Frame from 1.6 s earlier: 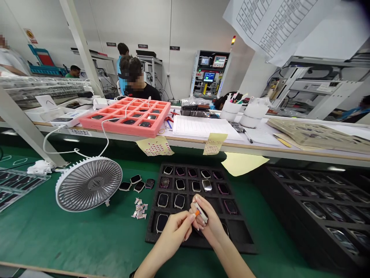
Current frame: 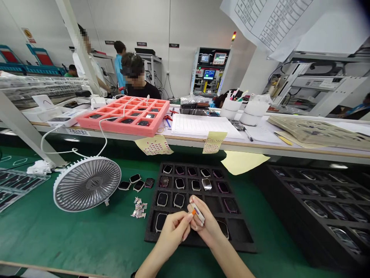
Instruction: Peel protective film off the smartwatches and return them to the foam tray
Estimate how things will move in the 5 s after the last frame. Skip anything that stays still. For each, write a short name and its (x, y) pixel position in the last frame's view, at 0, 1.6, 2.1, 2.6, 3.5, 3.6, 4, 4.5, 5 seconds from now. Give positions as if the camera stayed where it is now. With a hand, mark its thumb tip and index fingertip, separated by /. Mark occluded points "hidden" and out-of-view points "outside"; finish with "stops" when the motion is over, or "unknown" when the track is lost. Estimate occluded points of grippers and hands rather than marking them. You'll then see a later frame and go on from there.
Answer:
orange pry tool: (193, 213) hidden (178, 203) (206, 208) (203, 210) (204, 211) (193, 211) (145, 204) (140, 208)
silver smartwatch: (198, 213) (212, 203) stops
purple smartwatch: (230, 205) (228, 201) (224, 198) (211, 206) (209, 207) (210, 208) (206, 208) (225, 196) (228, 200)
right hand: (193, 199)/(190, 205) (225, 197)/(225, 194) (222, 191)/(218, 191) (207, 191)/(206, 198) (205, 192)/(206, 201) (203, 192)/(202, 197) (202, 193)/(202, 198) (222, 189)/(222, 192) (227, 193)/(224, 191)

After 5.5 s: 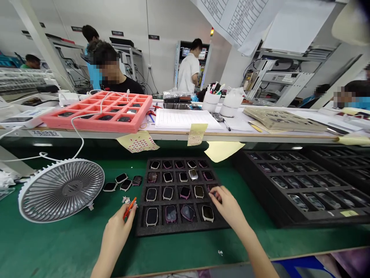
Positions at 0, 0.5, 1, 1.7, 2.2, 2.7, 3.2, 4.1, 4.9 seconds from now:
orange pry tool: (130, 208) (137, 207) (142, 207) (191, 208) (190, 209) (174, 208) (123, 212) (183, 211) (183, 212)
silver smartwatch: (208, 213) (207, 213) (203, 210) (195, 204) (193, 205) (191, 207) (205, 210) (207, 213) (207, 213)
left hand: (135, 207)/(135, 208) (141, 207)/(141, 208) (147, 207)/(146, 211) (189, 211)/(190, 227) (189, 209)/(191, 227) (182, 206)/(177, 221) (129, 210)/(126, 211) (183, 213)/(186, 229) (183, 213)/(184, 228)
right hand: (210, 194)/(210, 195) (204, 209)/(208, 213) (201, 209)/(198, 202) (192, 192)/(188, 194) (190, 194)/(189, 196) (195, 196)/(193, 194) (198, 207)/(197, 205) (183, 196)/(183, 201) (182, 198)/(182, 200)

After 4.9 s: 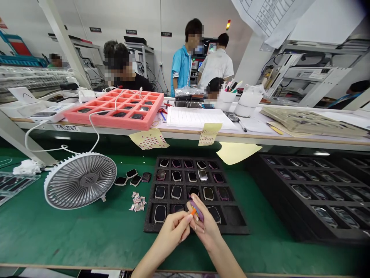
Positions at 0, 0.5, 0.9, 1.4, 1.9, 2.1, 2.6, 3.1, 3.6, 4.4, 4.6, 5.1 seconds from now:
orange pry tool: (193, 212) (164, 206) (126, 210) (129, 213) (130, 216) (133, 216) (142, 215) (144, 215) (170, 210) (170, 212) (170, 211) (139, 213)
silver smartwatch: (160, 213) (160, 213) (160, 213) (160, 213) (160, 213) (160, 213) (159, 216) (165, 211) (176, 208) (176, 210) (176, 210) (180, 203)
left hand: (193, 214)/(194, 229) (171, 206)/(166, 216) (132, 207)/(130, 213) (136, 208)/(137, 214) (136, 211)/(137, 219) (139, 212)/(141, 217) (147, 213)/(149, 218) (149, 210)/(152, 217) (168, 212)/(168, 228) (168, 213)/(171, 230) (168, 211)/(170, 228) (147, 208)/(142, 222)
right hand: (193, 199)/(192, 200) (199, 200)/(197, 199) (191, 209)/(189, 208) (174, 223)/(164, 219) (160, 218)/(155, 206) (159, 216)/(155, 204) (158, 216)/(153, 205) (160, 204)/(159, 201) (171, 194)/(172, 199) (169, 195)/(169, 198) (169, 196)/(171, 196) (174, 192)/(176, 191)

